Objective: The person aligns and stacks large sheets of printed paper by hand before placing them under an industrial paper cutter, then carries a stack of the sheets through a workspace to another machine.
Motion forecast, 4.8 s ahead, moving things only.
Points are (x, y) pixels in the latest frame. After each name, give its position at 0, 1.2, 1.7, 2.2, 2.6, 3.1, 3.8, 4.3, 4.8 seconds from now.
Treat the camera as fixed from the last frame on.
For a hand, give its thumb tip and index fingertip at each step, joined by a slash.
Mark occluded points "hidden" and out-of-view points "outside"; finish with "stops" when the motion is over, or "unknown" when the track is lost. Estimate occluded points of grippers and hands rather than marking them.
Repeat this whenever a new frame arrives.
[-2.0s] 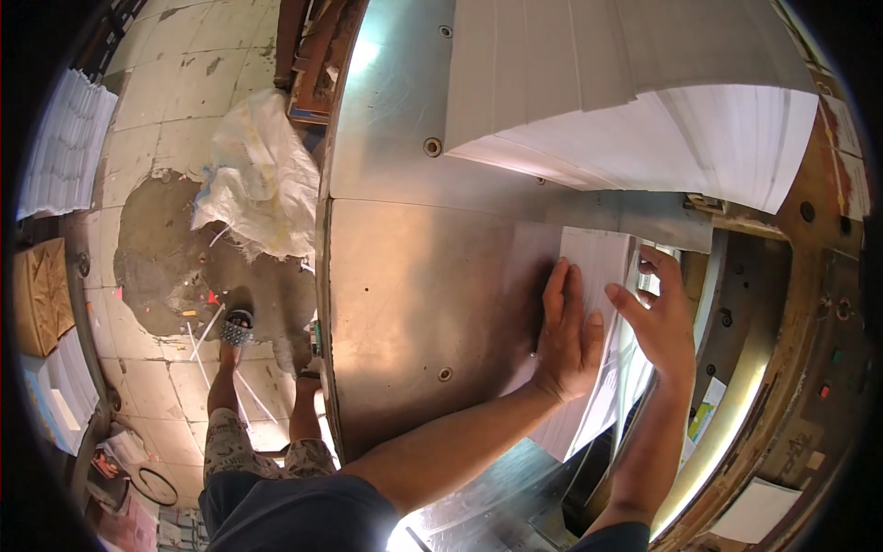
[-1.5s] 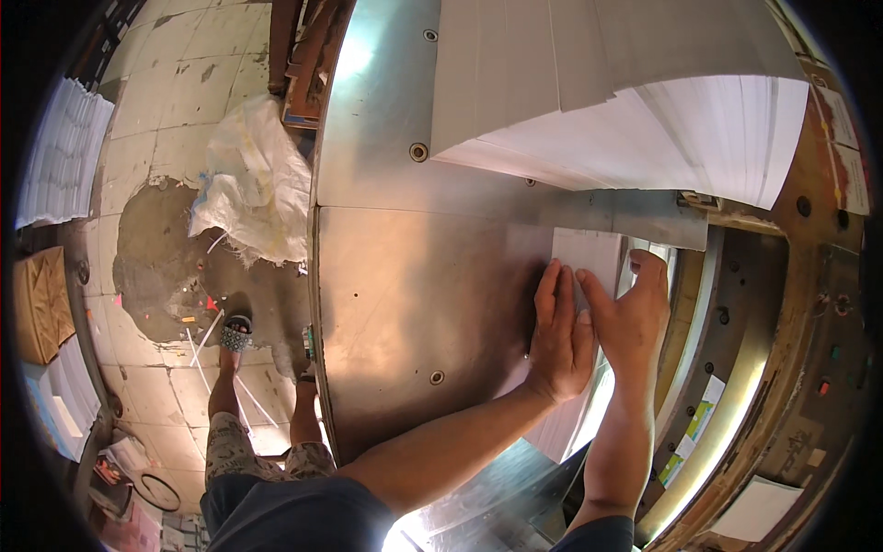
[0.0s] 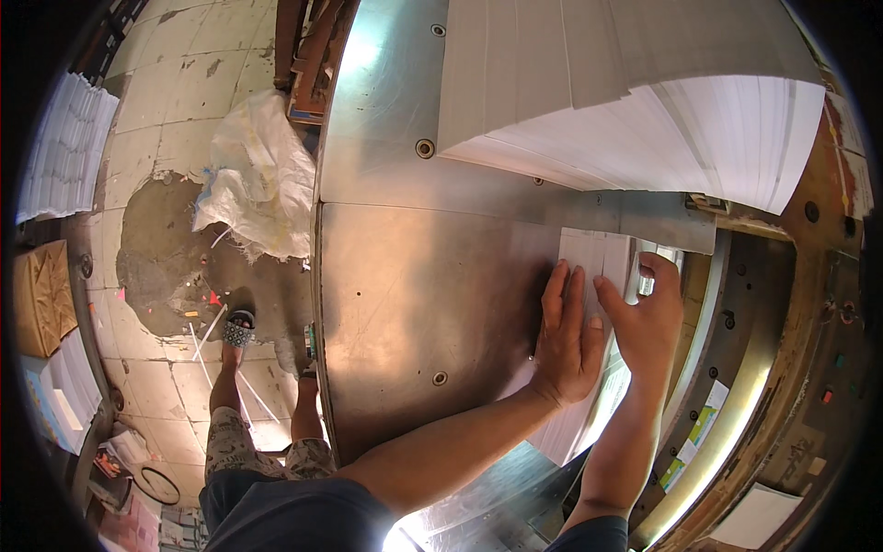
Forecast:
bundle of printed paper sheets: (617, 356) (627, 353) (624, 349) (624, 351) (614, 357) (613, 356) (621, 349) (628, 359) (634, 343)
right hand: (608, 282)/(645, 258) (636, 286)/(653, 250) (634, 286)/(650, 247) (632, 286)/(651, 247) (604, 273)/(646, 245) (609, 269)/(645, 246) (627, 272)/(649, 245) (640, 274)/(645, 243) (603, 507)/(618, 480)

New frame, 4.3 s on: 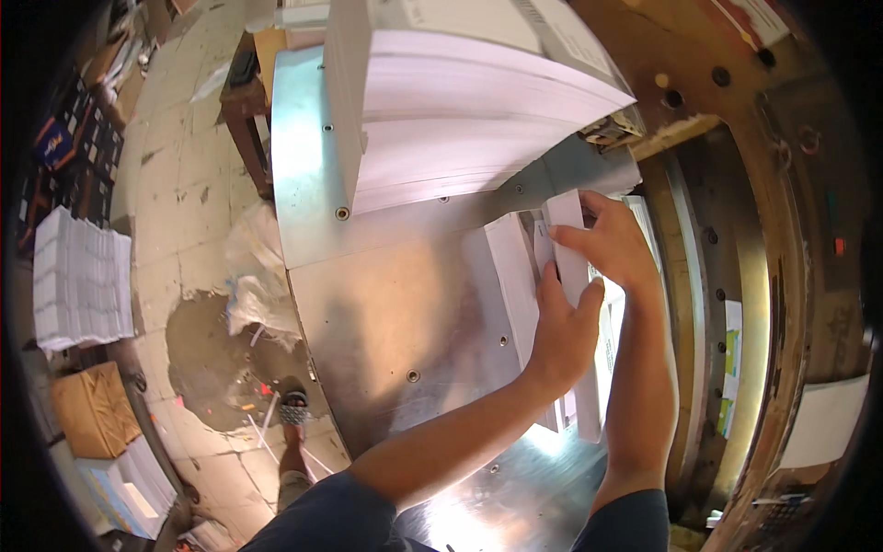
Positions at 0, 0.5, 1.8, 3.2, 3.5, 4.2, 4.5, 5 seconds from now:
bundle of printed paper sheets: (593, 315) (600, 299) (569, 492) (525, 530) stops
bundle of printed paper sheets: hidden (611, 331) (577, 551) outside stops
left hand: (591, 284)/(555, 259) (584, 291)/(561, 266) (500, 528)/(499, 498) (452, 549)/(458, 510) (472, 551)/(471, 510) (451, 533)/(456, 508) (438, 519)/(449, 509) (437, 520)/(448, 512)
right hand: (560, 233)/(567, 205) (616, 469)/(632, 438) outside/(522, 542) (467, 543)/(484, 514) (478, 544)/(486, 516) (456, 545)/(486, 515) (448, 547)/(485, 514) (446, 548)/(483, 515)

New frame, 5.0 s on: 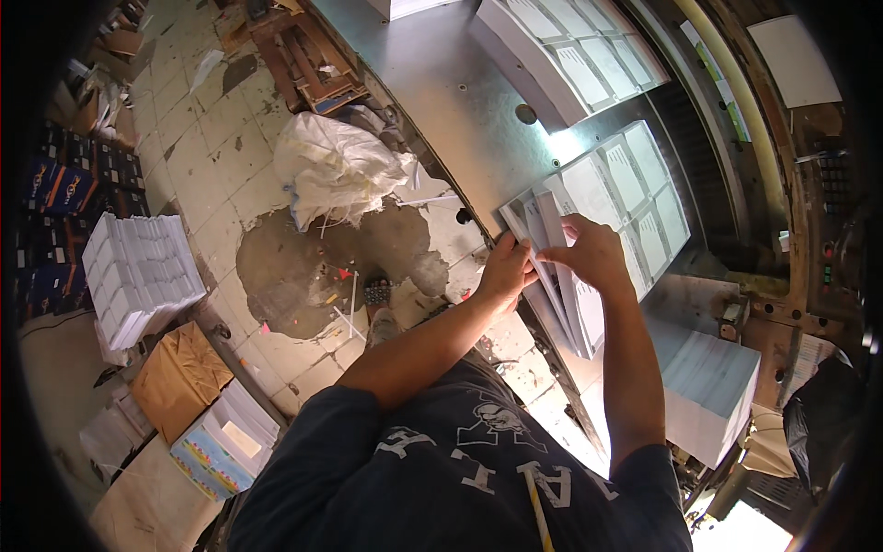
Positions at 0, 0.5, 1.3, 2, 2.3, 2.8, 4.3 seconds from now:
bundle of printed paper sheets: (614, 221) (616, 223) (644, 221) (601, 246) (586, 245) (603, 258) (617, 243)
left hand: (528, 239)/(535, 233) (529, 241)/(534, 239) (613, 314)/(582, 253) (552, 304)/(553, 289) (522, 303)/(523, 296) (548, 320)/(543, 320) (458, 122)/(461, 119)
right hand: (544, 259)/(566, 222) (545, 257)/(567, 224) (601, 237)/(610, 215) (660, 287)/(640, 268) (628, 277)/(627, 266) (639, 292)/(644, 281) (684, 254)/(682, 258)

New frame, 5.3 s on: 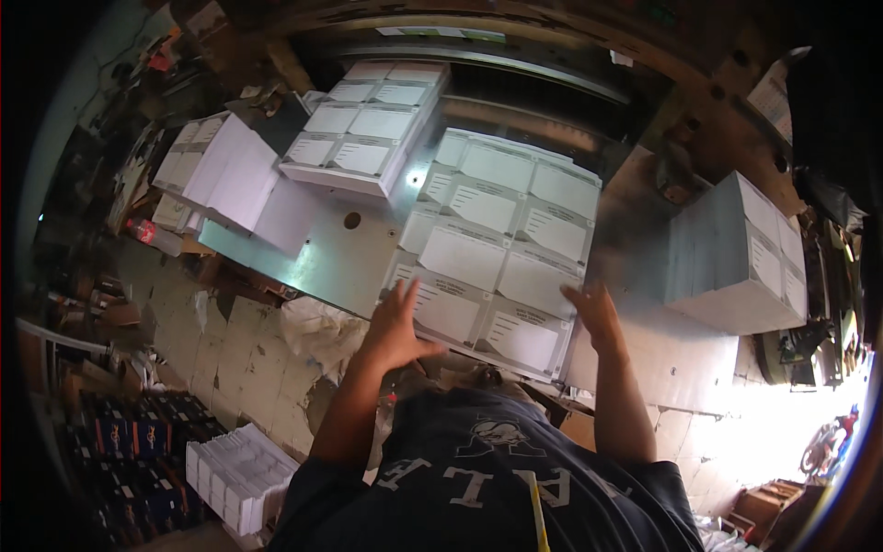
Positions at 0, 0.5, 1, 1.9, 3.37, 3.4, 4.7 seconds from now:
bundle of printed paper sheets: (504, 248) (504, 249) (501, 248) (502, 246) (377, 169) (372, 164) (383, 137)
left hand: (434, 338)/(412, 280) (416, 344)/(414, 300) (417, 340)/(415, 304) (420, 340)/(416, 302) (317, 233)/(322, 223) (311, 222)/(316, 212) (321, 167)/(301, 185)
right hand: (560, 297)/(592, 281) (541, 380)/(571, 326) (539, 364)/(577, 328) (572, 285)/(550, 281) (448, 143)/(453, 129) (437, 136)/(443, 124) (429, 85)/(439, 91)

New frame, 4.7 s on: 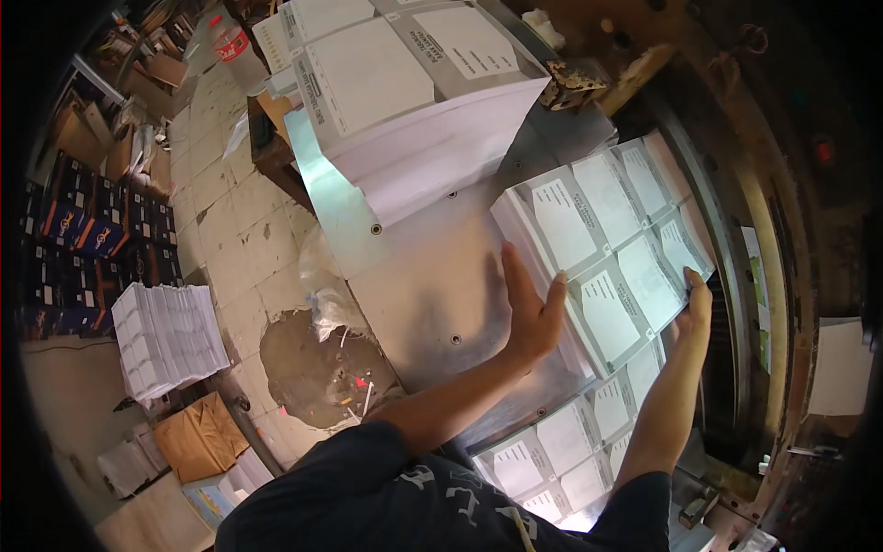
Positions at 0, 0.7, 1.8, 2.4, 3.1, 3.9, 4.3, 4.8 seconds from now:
bundle of printed paper sheets: (607, 251) (609, 245) (605, 250) (603, 245) (623, 256) (596, 250) (584, 248) (574, 242)
left hand: (557, 276)/(507, 247) (486, 176)/(508, 175) (492, 192)/(512, 191) (469, 187)/(488, 172) unknown
right hand: (687, 265)/(680, 265) (559, 373)/(601, 362) (695, 314)/(673, 289) (691, 318)/(668, 287) (702, 316)/(680, 287) (689, 265)/(689, 254) (548, 250)/(559, 197) (528, 229)/(552, 190)

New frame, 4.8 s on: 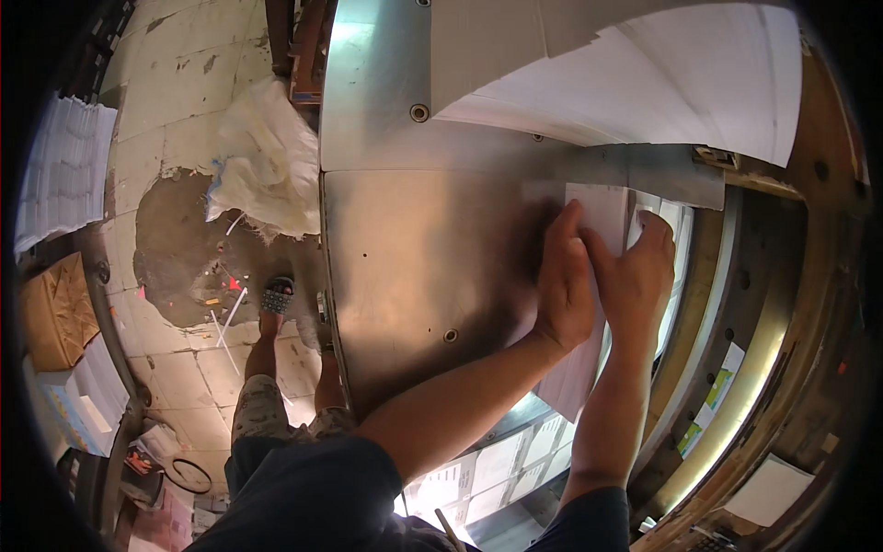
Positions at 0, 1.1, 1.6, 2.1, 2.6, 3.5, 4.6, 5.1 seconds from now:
bundle of printed paper sheets: (637, 283) (637, 275) (637, 274) (641, 271) (659, 265) (655, 298) stops
left hand: (574, 245)/(575, 208) (605, 259)/(596, 217) (607, 262)/(603, 220) (608, 261)/(602, 219) (652, 289)/(621, 230) (599, 249)/(596, 236) (629, 290)/(599, 235) (633, 296)/(602, 227)
right hand: (593, 235)/(644, 215) (616, 245)/(654, 216) (616, 247)/(654, 217) (616, 246)/(653, 217) (630, 253)/(659, 225) (617, 251)/(657, 222) (671, 251)/(670, 223) (813, 332)/(854, 324)

